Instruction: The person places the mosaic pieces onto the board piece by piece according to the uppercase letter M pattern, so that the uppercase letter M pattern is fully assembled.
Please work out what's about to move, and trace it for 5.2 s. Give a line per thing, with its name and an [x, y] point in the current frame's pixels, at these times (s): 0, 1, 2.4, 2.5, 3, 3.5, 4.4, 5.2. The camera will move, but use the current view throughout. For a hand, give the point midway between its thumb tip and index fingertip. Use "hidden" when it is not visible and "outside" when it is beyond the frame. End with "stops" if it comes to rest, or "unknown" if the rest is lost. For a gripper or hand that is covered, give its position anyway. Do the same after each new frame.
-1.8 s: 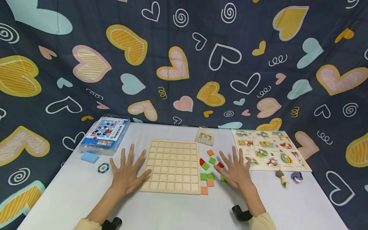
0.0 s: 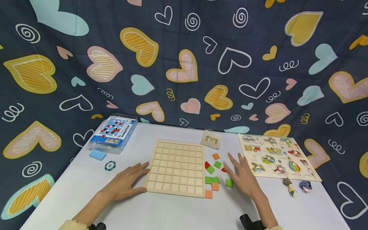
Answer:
red quarter-circle tile: [224, 170] [224, 170] [223, 171] [223, 172] [223, 172] [227, 172] [220, 165] [194, 157]
right hand: [225, 160] [225, 168] [222, 170] [221, 170] [220, 171] [226, 169] [219, 163] [194, 154]

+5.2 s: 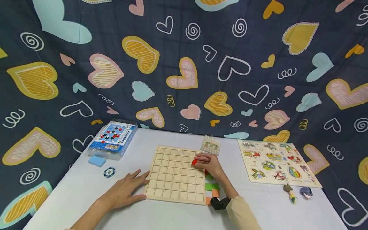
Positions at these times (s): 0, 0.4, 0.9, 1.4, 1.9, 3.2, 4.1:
red quarter-circle tile: [194, 162] [179, 162] [166, 161] stops
right hand: [194, 160] [179, 159] [165, 160] [164, 160] [169, 159] [228, 179] [231, 182]

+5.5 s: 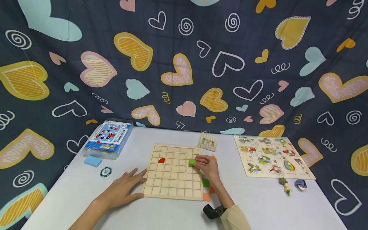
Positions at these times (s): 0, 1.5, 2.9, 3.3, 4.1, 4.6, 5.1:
green square tile: [193, 162] [172, 161] [169, 161] stops
orange square tile: [213, 157] [213, 157] [213, 157] [213, 157] [213, 156] [212, 157] [203, 159]
right hand: [193, 160] [171, 160] [187, 156] [213, 155] [214, 156] [213, 157] [203, 159]

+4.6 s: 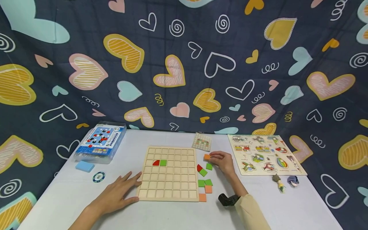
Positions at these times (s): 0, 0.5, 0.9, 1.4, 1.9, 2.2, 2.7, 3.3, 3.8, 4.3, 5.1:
orange square tile: [207, 157] [198, 160] [185, 162] [174, 163] [170, 163] stops
green square tile: [209, 167] [209, 167] [209, 167] [209, 167] [209, 167] [209, 167] [209, 167] [209, 166] [204, 165] [195, 164] [181, 163]
right hand: [208, 157] [198, 159] [186, 161] [174, 161] [172, 161] [181, 160] [207, 164] [209, 166] [204, 166] [195, 163] [180, 163]

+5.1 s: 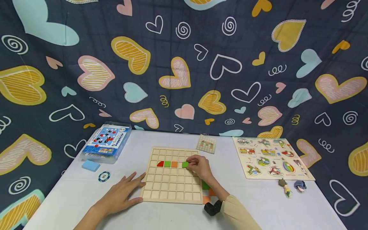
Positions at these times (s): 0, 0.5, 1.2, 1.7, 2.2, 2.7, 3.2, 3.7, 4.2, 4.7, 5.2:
red quarter-circle tile: [203, 170] [203, 170] [203, 170] [203, 168] [205, 160] [204, 157] [204, 158] [204, 158] [198, 161] [190, 165] [188, 165]
right hand: [184, 164] [182, 164] [200, 166] [200, 167] [207, 157] [202, 157] [203, 158] [203, 159] [197, 162] [189, 166] [188, 165]

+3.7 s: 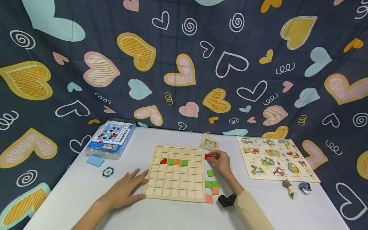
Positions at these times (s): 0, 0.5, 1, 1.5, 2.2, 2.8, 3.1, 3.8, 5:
red quarter-circle tile: [207, 157] [201, 159] [193, 164] stops
green square tile: [210, 173] [210, 173] [210, 173] [210, 173] [210, 173] [210, 172] [207, 170] [185, 170] [165, 168]
right hand: [206, 157] [200, 160] [192, 164] [191, 164] [211, 169] [210, 172] [207, 171] [186, 170] [165, 168]

